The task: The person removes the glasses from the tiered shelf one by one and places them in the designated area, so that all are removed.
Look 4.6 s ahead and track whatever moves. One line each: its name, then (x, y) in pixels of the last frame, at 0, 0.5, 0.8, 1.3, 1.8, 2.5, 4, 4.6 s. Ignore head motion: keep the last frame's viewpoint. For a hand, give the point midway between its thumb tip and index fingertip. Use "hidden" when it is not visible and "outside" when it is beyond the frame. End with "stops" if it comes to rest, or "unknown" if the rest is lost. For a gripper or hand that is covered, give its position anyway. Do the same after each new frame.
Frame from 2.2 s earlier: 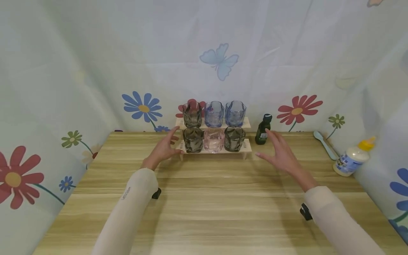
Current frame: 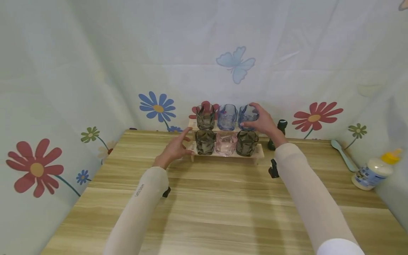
blue faceted glass: (248, 118) (248, 118) (248, 118) (250, 116) (257, 115) (265, 126) (262, 166) (256, 174)
right hand: (241, 114) (240, 114) (240, 114) (243, 111) (249, 110) (256, 122) (254, 162) (247, 171)

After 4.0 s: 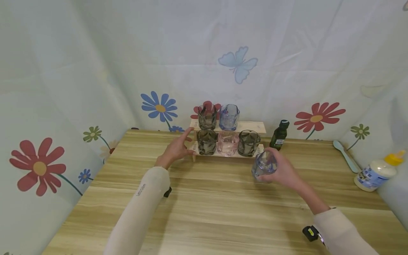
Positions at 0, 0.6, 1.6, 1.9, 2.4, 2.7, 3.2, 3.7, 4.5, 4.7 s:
blue faceted glass: (264, 166) (257, 174) (258, 176) stops
right hand: (256, 162) (249, 171) (249, 167) (254, 153) (249, 128) (239, 120) (229, 115) (224, 113) (220, 115) (220, 115)

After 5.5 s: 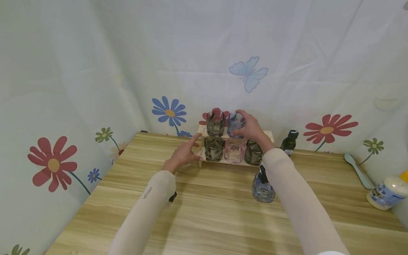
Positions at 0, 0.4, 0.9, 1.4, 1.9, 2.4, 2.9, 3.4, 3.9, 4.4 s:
blue faceted glass: (237, 125) (240, 122) (251, 120) (262, 126) (277, 139) (291, 158) (296, 172) (294, 184) (292, 187) (292, 189)
right hand: (229, 122) (234, 119) (244, 117) (254, 123) (268, 136) (281, 155) (287, 169) (284, 178) (283, 183) (284, 186)

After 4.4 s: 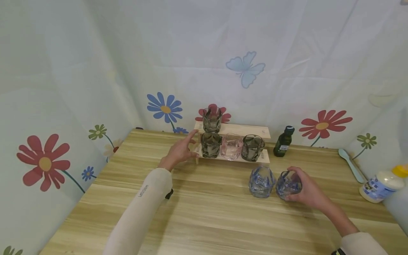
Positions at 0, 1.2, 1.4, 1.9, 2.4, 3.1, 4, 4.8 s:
right hand: (280, 182) (269, 143) (261, 134) (234, 124) (215, 119) (203, 116) (201, 117) (204, 114)

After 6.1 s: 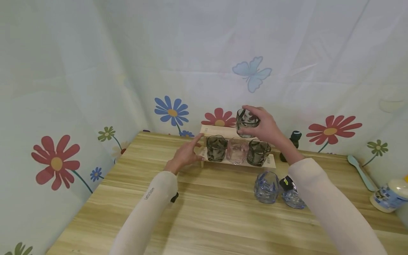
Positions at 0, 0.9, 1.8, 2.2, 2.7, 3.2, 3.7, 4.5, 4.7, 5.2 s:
smoky gray faceted glass: (247, 122) (283, 140) (321, 161) (329, 173) (328, 186) (327, 190) (327, 191) (331, 190) stops
right hand: (236, 119) (270, 136) (307, 154) (315, 165) (314, 179) (314, 185) (315, 186) (316, 172) (308, 160) (270, 145)

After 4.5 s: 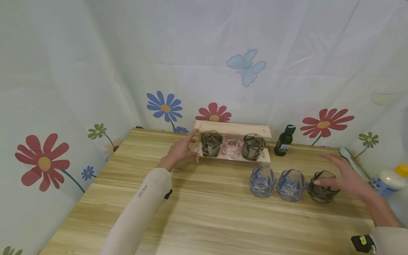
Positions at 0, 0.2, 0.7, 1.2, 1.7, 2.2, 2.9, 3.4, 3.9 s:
smoky gray faceted glass: (253, 147) (253, 147) (253, 147) (253, 147) (253, 148) (252, 148) (252, 148) (256, 147) (262, 145)
right hand: (310, 165) (302, 154) (265, 140) (250, 142) (245, 143) (243, 143) (244, 144) (247, 142) (253, 140)

